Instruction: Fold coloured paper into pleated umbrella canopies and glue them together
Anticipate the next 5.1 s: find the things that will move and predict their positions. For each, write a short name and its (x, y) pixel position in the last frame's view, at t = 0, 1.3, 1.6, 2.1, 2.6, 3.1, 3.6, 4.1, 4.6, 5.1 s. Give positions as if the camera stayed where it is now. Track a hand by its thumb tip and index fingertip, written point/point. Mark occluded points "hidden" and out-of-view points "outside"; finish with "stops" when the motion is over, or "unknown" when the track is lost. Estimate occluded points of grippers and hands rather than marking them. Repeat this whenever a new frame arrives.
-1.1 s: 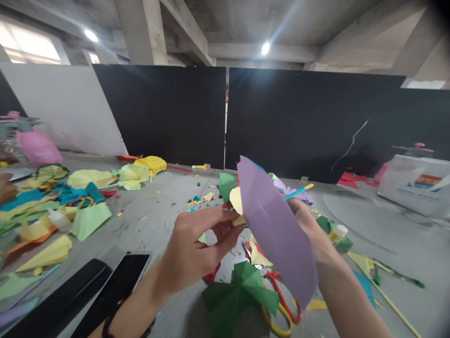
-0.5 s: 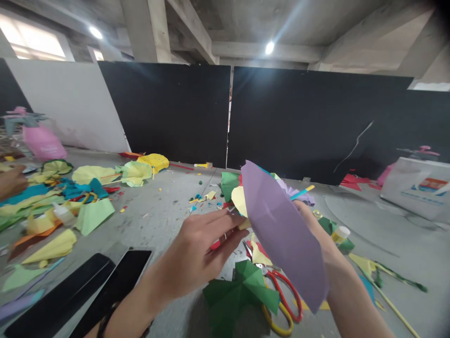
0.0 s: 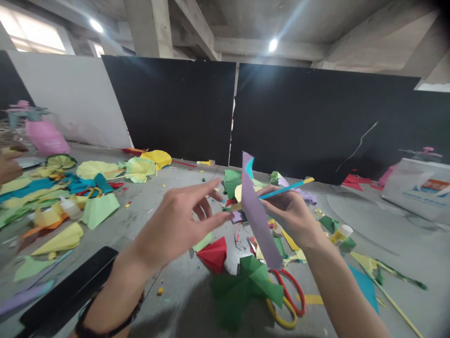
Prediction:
blue and purple paper umbrella: (257, 212) (217, 206) stops
dark green pleated paper canopy: (245, 288) (246, 287) (265, 281) (271, 275) (263, 257) (254, 237) (254, 237) (254, 240) (260, 240) (260, 238)
red pleated paper canopy: (214, 254) (214, 254) (214, 254) (214, 254) (214, 254) (214, 254) (214, 254) (218, 252) (221, 258) (221, 276)
left hand: (230, 212)/(229, 182) (217, 197)/(206, 230) (228, 236)/(224, 247) (228, 242)/(233, 265) (233, 255)/(242, 260) (217, 253)/(256, 259) (231, 264)/(258, 269) (228, 254)/(229, 246) (222, 249)/(230, 248) (224, 248)/(228, 256)
right hand: (253, 199)/(252, 204) (263, 281)/(256, 273) (271, 259)/(266, 254) (273, 266)/(264, 262) unknown

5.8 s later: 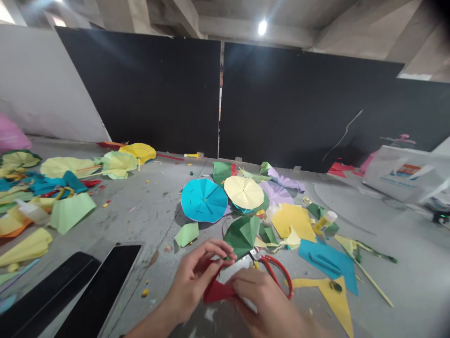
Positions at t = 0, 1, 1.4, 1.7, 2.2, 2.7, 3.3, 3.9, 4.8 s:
dark green pleated paper canopy: (243, 234) (243, 234) (243, 234) (243, 234) (243, 234) (243, 234) (223, 264) (228, 331) outside
red pleated paper canopy: (217, 289) (235, 260) (236, 263) (238, 262) (229, 251) (221, 286) (174, 296) stops
left hand: (222, 257)/(225, 261) (228, 281)/(232, 250) (237, 298)/(232, 249) (225, 261)/(232, 262) (209, 232)/(212, 240) (212, 255)/(210, 258) outside/(217, 306) (192, 316)/(197, 279) (199, 305)/(196, 312)

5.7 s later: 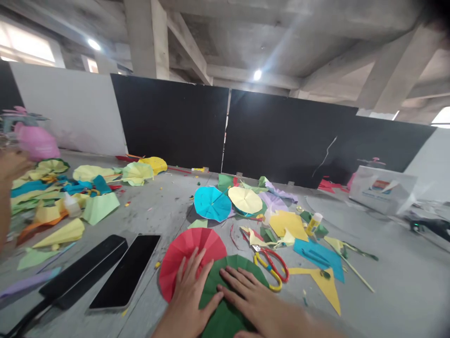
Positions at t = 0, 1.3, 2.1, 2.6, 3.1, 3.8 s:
red pleated paper canopy: (191, 260) (191, 260) (191, 260) (196, 276) (217, 286) (225, 293)
left hand: (213, 287)/(214, 261) (206, 280)/(209, 261) (206, 279)/(212, 265) (185, 272)/(194, 263) (197, 276)/(203, 273) outside/(242, 289)
right hand: outside/(217, 288) outside/(221, 284) (232, 309)/(233, 268) (234, 311)/(233, 270) (233, 334)/(221, 281) (270, 271)/(265, 255)

